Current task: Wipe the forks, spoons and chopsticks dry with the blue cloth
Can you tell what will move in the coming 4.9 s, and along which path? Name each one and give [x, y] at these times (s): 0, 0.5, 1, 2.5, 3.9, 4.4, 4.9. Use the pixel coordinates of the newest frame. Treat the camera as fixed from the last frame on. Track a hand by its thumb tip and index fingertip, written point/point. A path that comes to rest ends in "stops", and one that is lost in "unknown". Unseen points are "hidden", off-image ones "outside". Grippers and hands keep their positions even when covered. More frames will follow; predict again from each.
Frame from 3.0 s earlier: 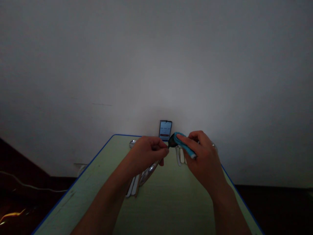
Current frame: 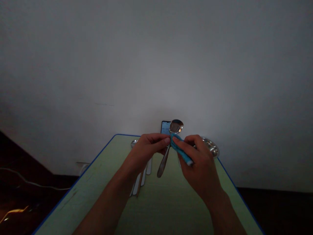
metal spoon: [169, 146] [169, 145] [169, 144] [164, 140] [163, 136] [167, 142] [169, 142]
blue cloth: [181, 149] [179, 152] [179, 153] [176, 159] [174, 168] [179, 153] [176, 156]
left hand: [172, 141]/[175, 138] [170, 139]/[172, 137] [170, 138]/[171, 138] [167, 133]/[167, 133] [165, 129]/[165, 129] [169, 136]/[167, 136] [171, 134]/[169, 136]
right hand: [183, 153]/[173, 137] [181, 156]/[172, 140] [180, 157]/[170, 142] [182, 163]/[166, 150] [179, 171]/[162, 162] [183, 157]/[172, 141] [182, 159]/[168, 145]

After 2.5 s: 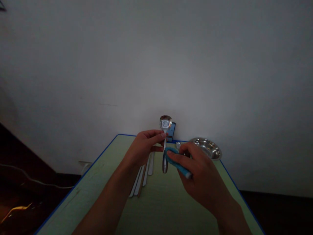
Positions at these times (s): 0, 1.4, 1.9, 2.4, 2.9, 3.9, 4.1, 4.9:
metal spoon: [165, 142] [164, 139] [168, 144] [170, 145] [168, 143] [165, 139] [163, 140] [168, 148]
blue cloth: [177, 163] [175, 172] [180, 157] [178, 159] [177, 163] [175, 168] [180, 160] [186, 147]
left hand: [168, 136]/[168, 136] [167, 132]/[166, 132] [171, 138]/[168, 138] [172, 137]/[170, 139] [170, 135]/[169, 137] [166, 131]/[166, 133] [166, 132]/[167, 134] [175, 140]/[176, 144]
right hand: [183, 166]/[167, 153] [180, 174]/[163, 166] [184, 161]/[173, 145] [183, 162]/[169, 148] [181, 166]/[167, 155] [182, 169]/[166, 166] [185, 162]/[170, 155] [189, 148]/[179, 139]

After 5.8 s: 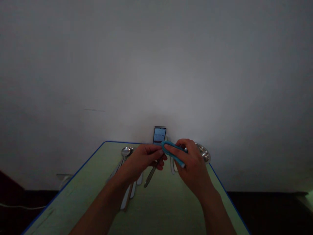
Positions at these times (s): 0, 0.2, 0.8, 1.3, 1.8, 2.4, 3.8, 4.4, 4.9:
metal spoon: [158, 161] [158, 161] [157, 162] [157, 162] [155, 161] [154, 161] [149, 152] [145, 150] [136, 147]
blue cloth: [173, 153] [173, 153] [175, 152] [176, 151] [178, 150] [178, 151] [166, 158] [162, 163] [153, 161]
left hand: [165, 152]/[166, 159] [166, 153]/[165, 160] [164, 157]/[167, 161] [165, 157]/[167, 162] [162, 158]/[166, 161] [161, 158]/[164, 161] [157, 145]/[157, 146] [151, 143]/[152, 146] [143, 141]/[144, 143]
right hand: [176, 156]/[166, 146] [177, 156]/[166, 145] [179, 155]/[168, 144] [181, 155]/[169, 144] [182, 154]/[172, 142] [182, 154]/[173, 142] [166, 156]/[164, 150] [168, 151]/[162, 144] [163, 144]/[160, 135]

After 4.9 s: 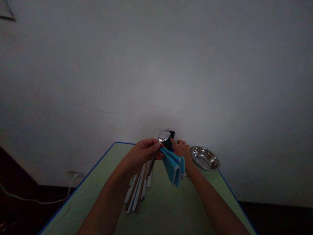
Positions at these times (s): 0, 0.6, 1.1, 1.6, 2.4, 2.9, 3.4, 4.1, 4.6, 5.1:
metal spoon: [157, 151] [156, 152] [164, 156] [168, 157] [172, 159] [173, 162] stops
blue cloth: [173, 165] [173, 165] [178, 167] [182, 167] [190, 162] [190, 156] [191, 156] [193, 155] [195, 155] [195, 157]
left hand: [163, 146]/[163, 148] [164, 146]/[163, 148] [171, 149]/[170, 150] [175, 152]/[174, 153] [179, 155]/[178, 157] [180, 157]/[181, 159] [178, 159]/[180, 159] [176, 161]/[180, 162] [175, 161]/[177, 163] [176, 158]/[178, 159]
right hand: [174, 148]/[171, 139] [181, 142]/[179, 134] [172, 175]/[173, 149] [175, 163]/[177, 154] [191, 164]/[184, 152] [191, 161]/[181, 153] [191, 161]/[183, 152] [195, 160]/[188, 149] stops

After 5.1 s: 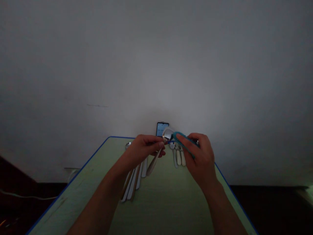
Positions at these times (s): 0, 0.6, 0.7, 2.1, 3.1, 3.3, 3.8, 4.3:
blue cloth: [184, 143] [181, 141] [181, 141] [180, 145] [171, 148] [170, 148] stops
right hand: [186, 146]/[178, 135] [183, 147]/[172, 139] [183, 147]/[173, 139] [182, 148]/[176, 136] [173, 152]/[164, 142] [171, 153]/[162, 143] [171, 154]/[161, 145] [171, 156]/[161, 147]

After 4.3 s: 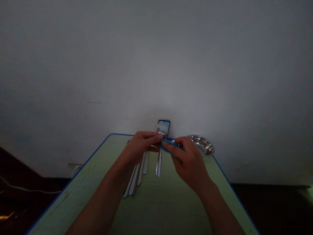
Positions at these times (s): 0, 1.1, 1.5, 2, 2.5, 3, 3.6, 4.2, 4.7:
metal spoon: [161, 147] [158, 143] [157, 142] [155, 140] [155, 140] [155, 139] [159, 145] stops
blue cloth: [173, 146] [169, 150] [168, 152] [166, 158] [165, 164] [166, 171] [171, 153] [169, 156] [167, 159]
left hand: [164, 138]/[165, 139] [161, 133]/[163, 134] [160, 132]/[162, 132] [158, 131]/[159, 133] [157, 131]/[158, 132] [156, 129]/[158, 130] [162, 136]/[164, 136] [163, 137]/[165, 139] [161, 135]/[163, 137]
right hand: [174, 152]/[163, 143] [172, 155]/[160, 147] [171, 157]/[159, 149] [171, 162]/[158, 155] [169, 167]/[156, 164] [168, 173]/[155, 168] [172, 155]/[164, 144] [170, 157]/[161, 147] [169, 161]/[159, 153]

